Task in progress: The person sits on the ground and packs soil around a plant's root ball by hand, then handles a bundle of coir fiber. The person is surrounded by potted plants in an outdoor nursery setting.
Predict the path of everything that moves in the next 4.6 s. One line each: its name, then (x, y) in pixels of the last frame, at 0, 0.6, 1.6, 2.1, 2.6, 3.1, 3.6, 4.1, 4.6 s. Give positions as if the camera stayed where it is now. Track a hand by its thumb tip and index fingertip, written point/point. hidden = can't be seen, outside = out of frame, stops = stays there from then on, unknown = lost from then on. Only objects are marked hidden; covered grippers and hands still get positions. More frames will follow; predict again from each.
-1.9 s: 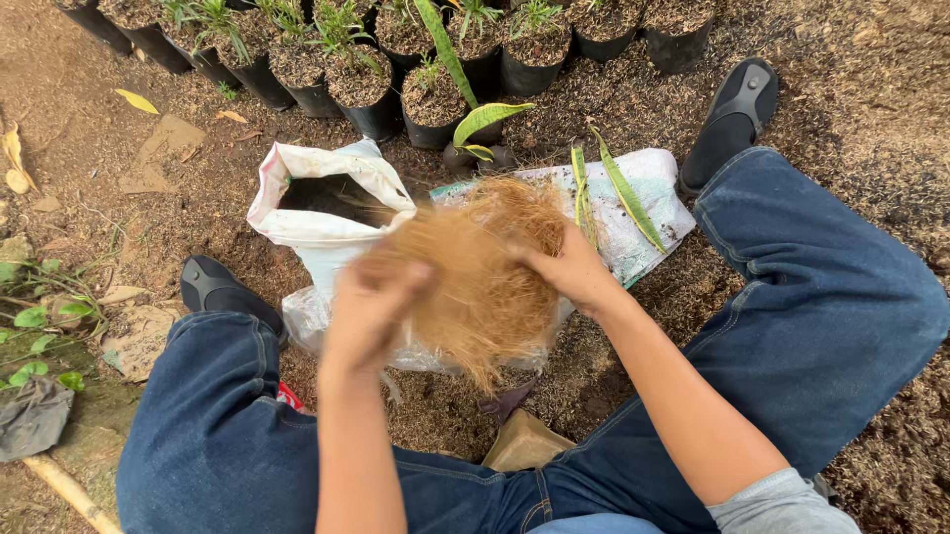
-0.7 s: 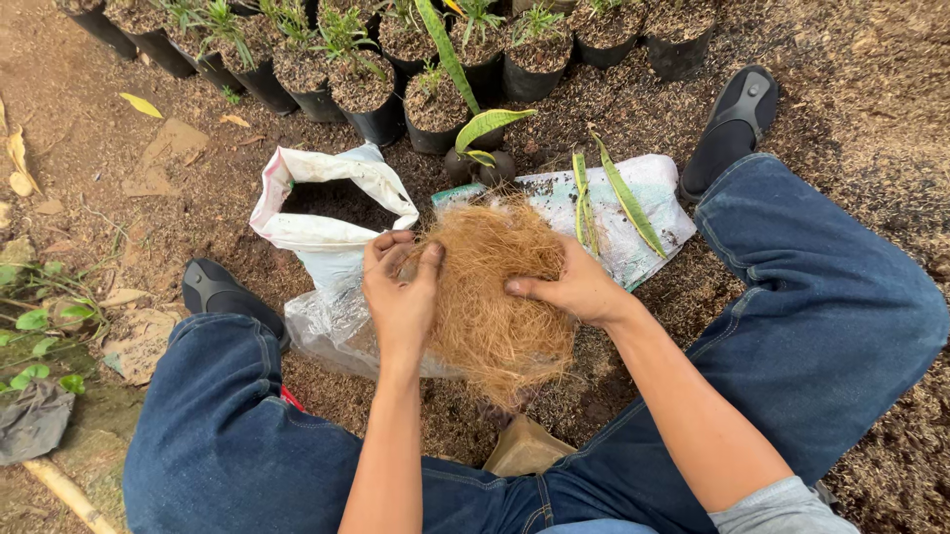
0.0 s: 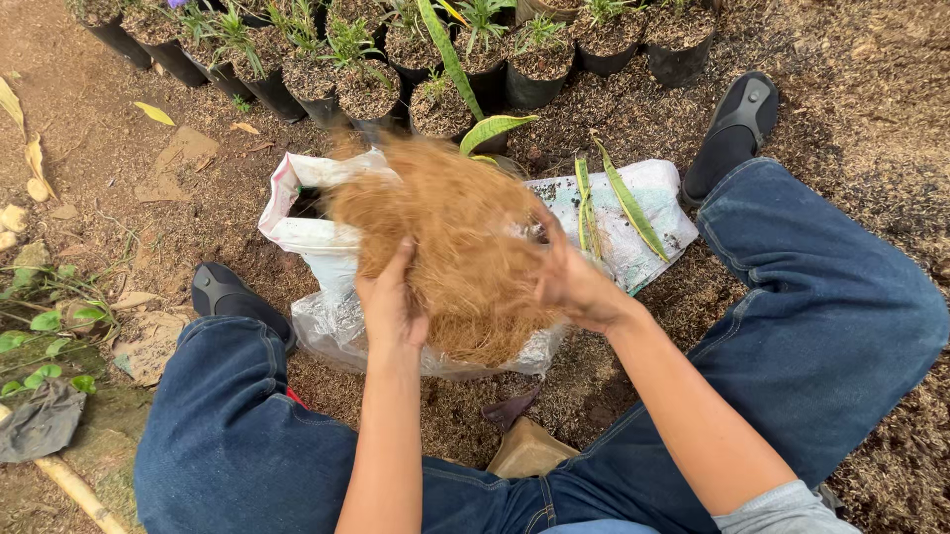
bundle of brown coir fiber: (445, 230) (430, 234) (471, 237) (491, 241) (491, 261) (487, 280) (482, 285) (495, 261) (490, 260)
left hand: (412, 242)/(386, 226) (412, 247)/(384, 223) (455, 262)/(403, 227) (385, 244)/(350, 209) (475, 276)/(444, 221) (456, 244)/(437, 222) (407, 235)/(391, 229) (219, 261)/(221, 249) (352, 262)/(344, 253)
right hand: (526, 284)/(532, 200) (635, 224)/(641, 168) (509, 231)/(550, 198) (517, 270)/(537, 203) (515, 285)/(536, 209) (522, 255)/(521, 228) (511, 290)/(525, 226) (522, 269)/(544, 216) (516, 269)/(527, 219)

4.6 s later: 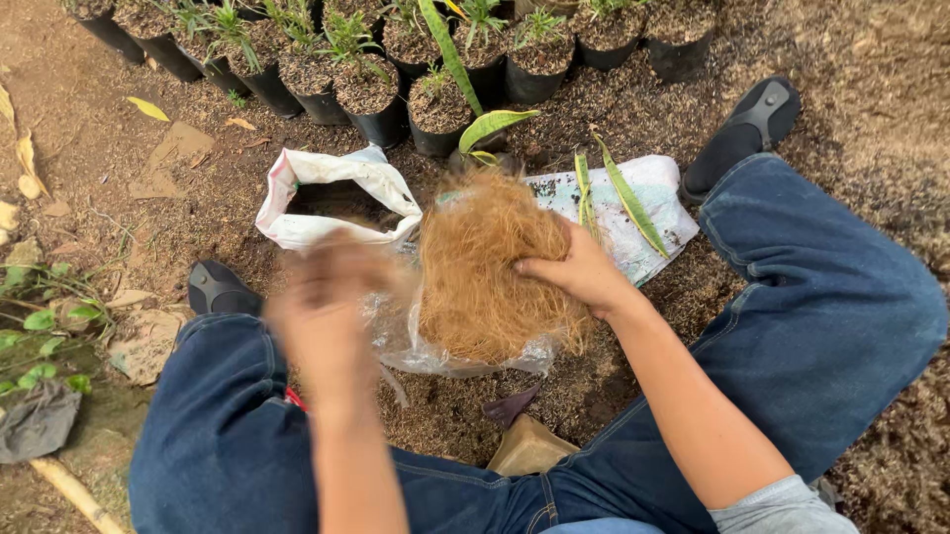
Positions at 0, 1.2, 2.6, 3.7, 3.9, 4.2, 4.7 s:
bundle of brown coir fiber: (493, 260) (529, 230) (524, 218) (506, 231) (510, 231) (496, 231) (506, 242)
left hand: (356, 260)/(348, 252) (342, 237)/(365, 208) (388, 247)/(374, 228) (500, 259)/(479, 220) (483, 254)/(459, 216) (494, 253)/(471, 218) (424, 240)/(397, 210)
right hand: (519, 269)/(530, 219) (570, 236)/(563, 189) (554, 228)/(557, 206) (520, 265)/(542, 214) (523, 258)/(540, 205) (514, 271)/(525, 214) (532, 265)/(550, 206)

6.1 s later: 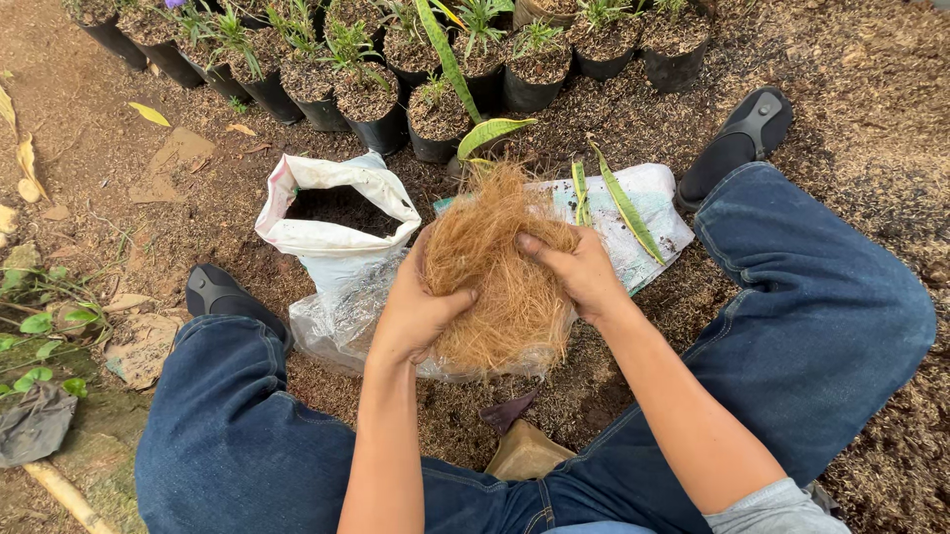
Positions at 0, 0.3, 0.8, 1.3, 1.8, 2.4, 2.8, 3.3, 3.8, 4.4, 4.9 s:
bundle of brown coir fiber: (497, 264) (493, 259) (505, 250) (505, 244) (666, 164) (572, 201) (493, 259) (491, 265) (487, 261) stops
left hand: (473, 290)/(450, 223) (462, 287)/(435, 224) (461, 267)/(429, 233) (415, 238)/(406, 231) (402, 232)/(386, 219) (352, 226)/(369, 238) (480, 272)/(464, 235) (451, 273)/(439, 234) (464, 272)/(441, 230) (472, 267)/(452, 220) (471, 264)/(448, 215)
right hand: (523, 242)/(527, 228) (548, 249)/(554, 212) (517, 263)/(529, 222) (521, 259)/(542, 215) (654, 185)/(658, 169) (582, 222)/(604, 179) (509, 275)/(512, 233) (529, 248)/(525, 220) (519, 248)/(549, 217) (503, 276)/(507, 234) (508, 265)/(518, 231)

